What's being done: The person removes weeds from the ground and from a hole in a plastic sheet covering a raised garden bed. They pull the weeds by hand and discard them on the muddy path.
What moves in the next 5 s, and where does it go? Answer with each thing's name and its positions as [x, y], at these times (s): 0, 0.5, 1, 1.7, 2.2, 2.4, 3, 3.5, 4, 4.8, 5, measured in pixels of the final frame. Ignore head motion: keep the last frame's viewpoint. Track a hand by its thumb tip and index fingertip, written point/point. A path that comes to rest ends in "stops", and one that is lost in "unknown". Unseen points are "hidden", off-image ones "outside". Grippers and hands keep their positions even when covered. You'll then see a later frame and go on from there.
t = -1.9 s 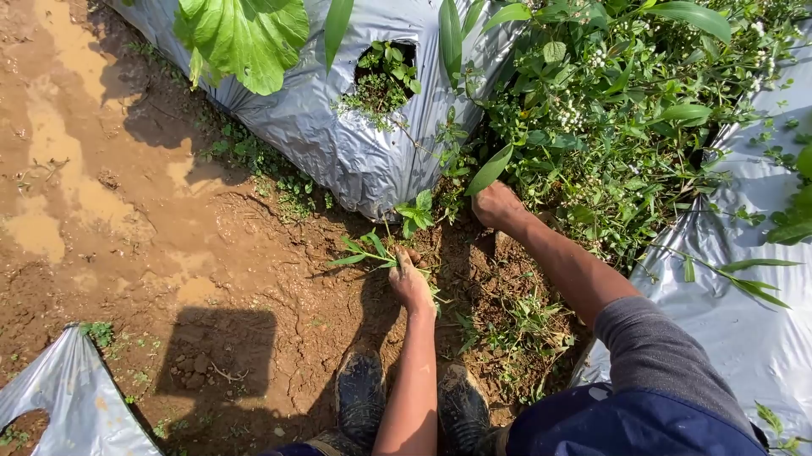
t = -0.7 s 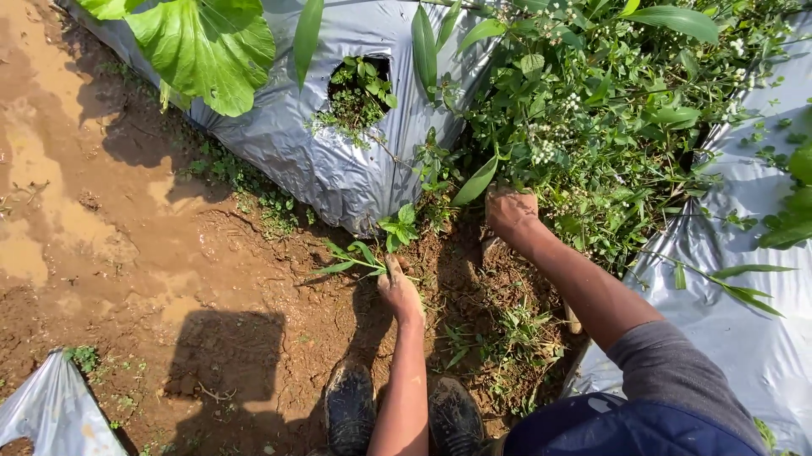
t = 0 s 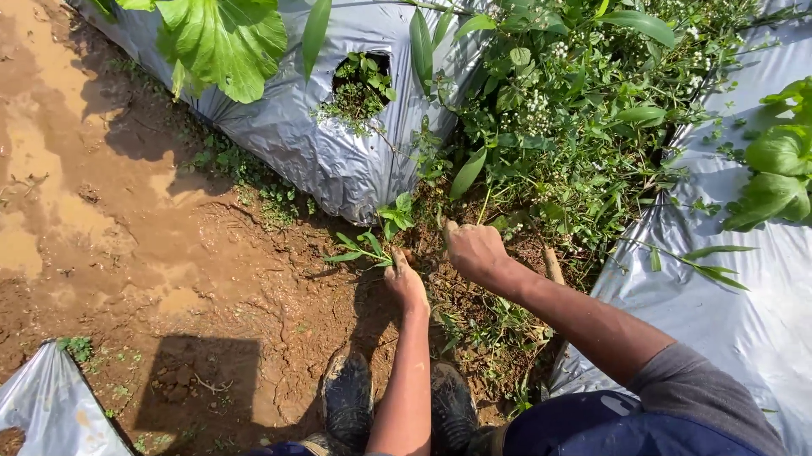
bunch of long-leaved grassy weeds: [376, 256] [412, 255] [413, 259] [386, 269] [382, 271] [381, 272] [384, 275] [387, 274] [386, 275] [384, 276] [391, 266]
left hand: [392, 257]/[409, 261] [414, 242]/[424, 252] [399, 251]/[410, 248] [380, 255]/[395, 263] [383, 266]/[394, 271] [383, 267]/[397, 272] [385, 268]/[398, 273] [389, 263]/[404, 269] [389, 267]/[403, 273] [386, 264]/[402, 272] [392, 258]/[408, 265]
right hand: [446, 237]/[456, 259] [447, 263]/[449, 270] [418, 266]/[426, 260] [471, 204]/[482, 203] [459, 208]/[467, 211] [459, 212]/[467, 212] [478, 211]/[478, 204] [480, 212]/[475, 198] [496, 219]/[491, 212] [485, 223]/[487, 221] [487, 221]/[493, 222]

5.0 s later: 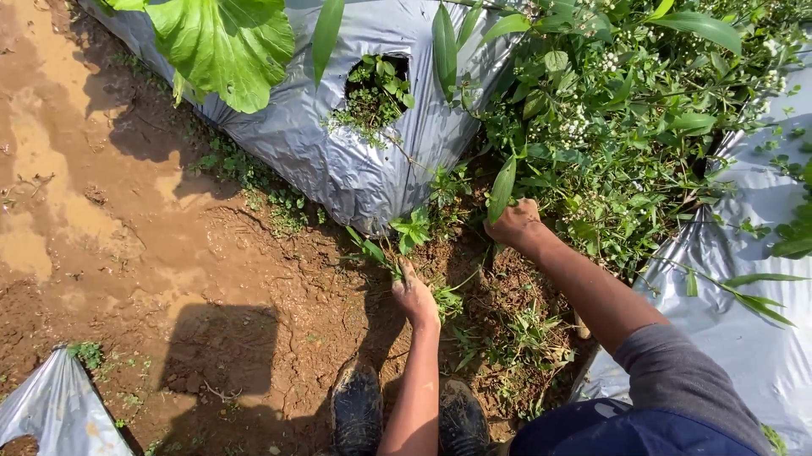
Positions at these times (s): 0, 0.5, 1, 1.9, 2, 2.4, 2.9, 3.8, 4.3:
bunch of long-leaved grassy weeds: [400, 272] [397, 278] [401, 279] [451, 287] [472, 305] [508, 325] [522, 340] stops
left hand: [402, 263]/[418, 271] [404, 269]/[418, 277] [404, 272]/[420, 278] [446, 270]/[459, 282] [466, 268]/[476, 283] [528, 353]/[515, 331] [496, 320]/[478, 297] [503, 323]/[487, 298] [503, 323]/[485, 300]
right hand: [503, 224]/[509, 226] [490, 217]/[485, 216] [493, 218]/[502, 237] [519, 275]/[500, 254] [526, 253]/[520, 240] [480, 239]/[500, 228] [471, 243]/[482, 257] [481, 214]/[489, 214] [479, 211]/[491, 212]

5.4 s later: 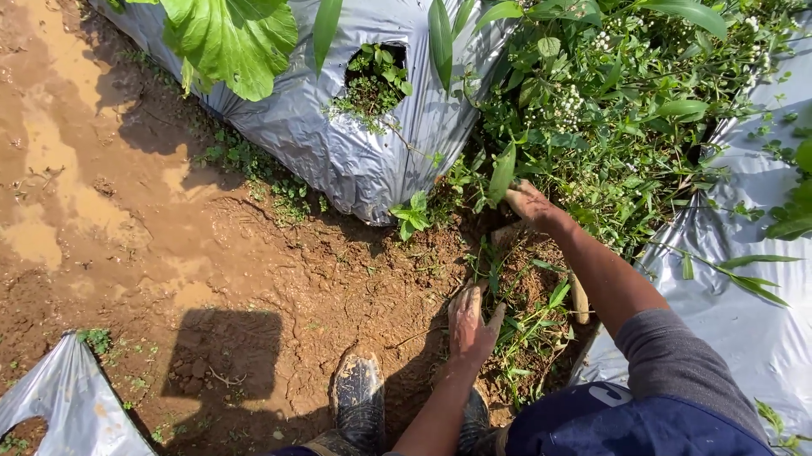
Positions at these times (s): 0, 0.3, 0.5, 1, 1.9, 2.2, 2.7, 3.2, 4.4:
small hand hoe with wooden handle: [563, 257] [563, 257] [563, 257] [563, 257] [563, 257] hidden hidden hidden [572, 241]
small leafy weed sprig: [482, 181] [492, 196] [487, 214] [470, 242] hidden hidden hidden hidden hidden
left hand: [502, 309]/[474, 295] [500, 304]/[475, 289] [500, 304]/[480, 288] [501, 303]/[483, 283] [501, 304]/[485, 284] [501, 304]/[485, 285] [499, 305]/[484, 286] [499, 308]/[485, 286] [466, 214]/[462, 215]
right hand: [486, 201]/[493, 202] [518, 205]/[500, 200] [502, 201]/[495, 199] [480, 212]/[487, 212] [499, 204]/[504, 204] [494, 206]/[499, 210] [485, 209]/[496, 214] [486, 209]/[494, 220] [571, 253]/[581, 246]

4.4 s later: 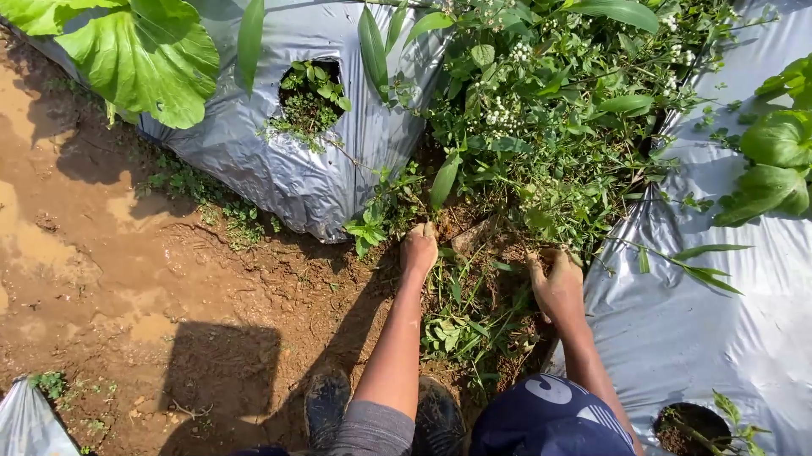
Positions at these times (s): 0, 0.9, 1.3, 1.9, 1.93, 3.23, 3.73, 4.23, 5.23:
small hand hoe with wooden handle: [530, 253] [499, 225] [499, 224] [535, 234] [535, 236] [529, 246] stops
thin-stemmed grass weed: [441, 257] [443, 265] [445, 266] [456, 257] [459, 258] [457, 257] [457, 257] [457, 257] hidden
left hand: [429, 229]/[427, 230] [430, 233]/[443, 241] [431, 237]/[443, 242] [472, 302]/[472, 309] [475, 306]/[474, 312] [377, 127]/[378, 115] [345, 127]/[332, 123] [355, 131]/[340, 131] [276, 106]/[255, 72]
right hand: [533, 264]/[543, 255] [479, 246]/[488, 242] [477, 247]/[488, 247] [514, 257]/[522, 257] [516, 262]/[524, 261] unknown

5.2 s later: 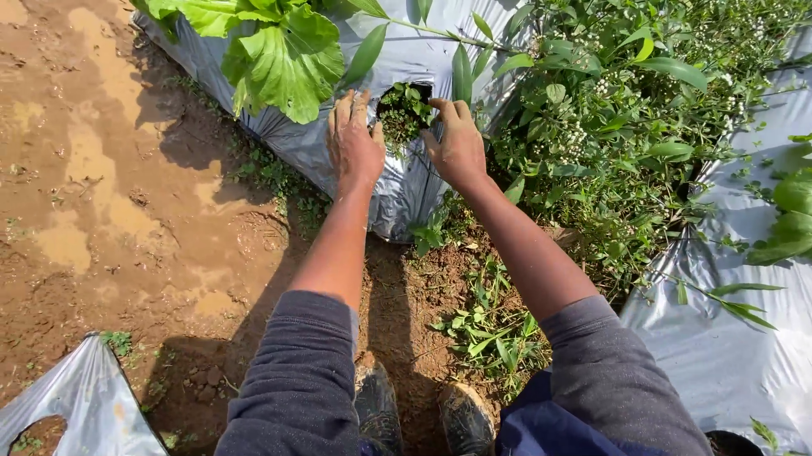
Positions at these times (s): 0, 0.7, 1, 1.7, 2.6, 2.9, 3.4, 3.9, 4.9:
clump of small-leaved weeds with roots and soil: [402, 117] [403, 109] [404, 109] [409, 112] [403, 111] [411, 108] [402, 87] [399, 104] [390, 103]
left hand: [376, 125]/[365, 95] [379, 123]/[363, 82] [391, 141]/[387, 127] [394, 154]/[388, 144] [395, 164]/[394, 168] [399, 163]/[395, 155] [396, 159]/[390, 153] [402, 165]/[401, 144] [400, 163]/[395, 146]
right hand: [424, 134]/[431, 104] [419, 109]/[428, 98] [430, 110]/[433, 105] [422, 119]/[427, 115] [424, 118]/[426, 120] [431, 118]/[436, 119] [408, 95]/[412, 95] [411, 117]/[415, 95] [395, 113]/[398, 91]

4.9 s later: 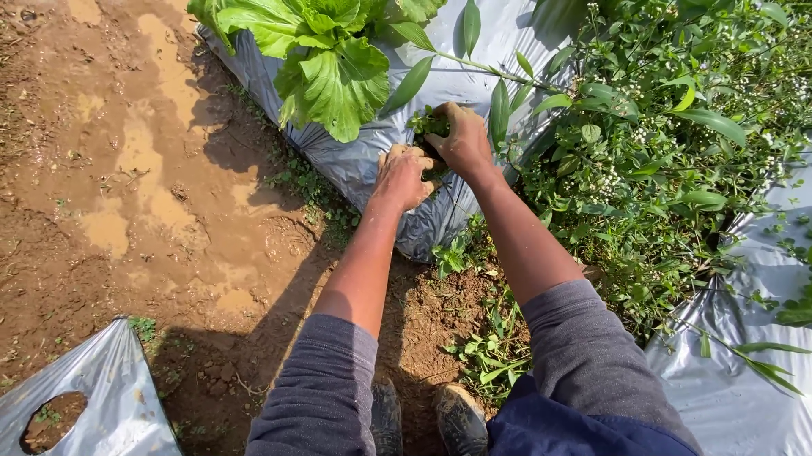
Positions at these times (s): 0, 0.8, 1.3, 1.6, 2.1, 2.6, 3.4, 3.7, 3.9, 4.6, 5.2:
clump of small-leaved weeds with roots and soil: [429, 125] [454, 125] [430, 151] [426, 151] [426, 154] [433, 149] [447, 126] [455, 124] [457, 129] [485, 118] [478, 123]
left hand: [432, 183]/[429, 167] [423, 177]/[421, 162] [391, 158]/[395, 152] [394, 162]/[407, 155] [394, 162]/[409, 156] [392, 162]/[410, 157] [397, 170]/[398, 162] [419, 172]/[417, 154] [439, 176]/[433, 151] [444, 155]/[444, 133] [443, 156]/[441, 157]
right hand: [432, 135]/[437, 115] [462, 119]/[455, 108] [418, 162]/[428, 149] [430, 161]/[429, 148] [425, 166]/[432, 151] [436, 150]/[438, 142] [465, 128]/[466, 123] [470, 126]/[475, 121] [462, 125]/[472, 123] [495, 111]/[500, 109] [488, 115]/[493, 115]

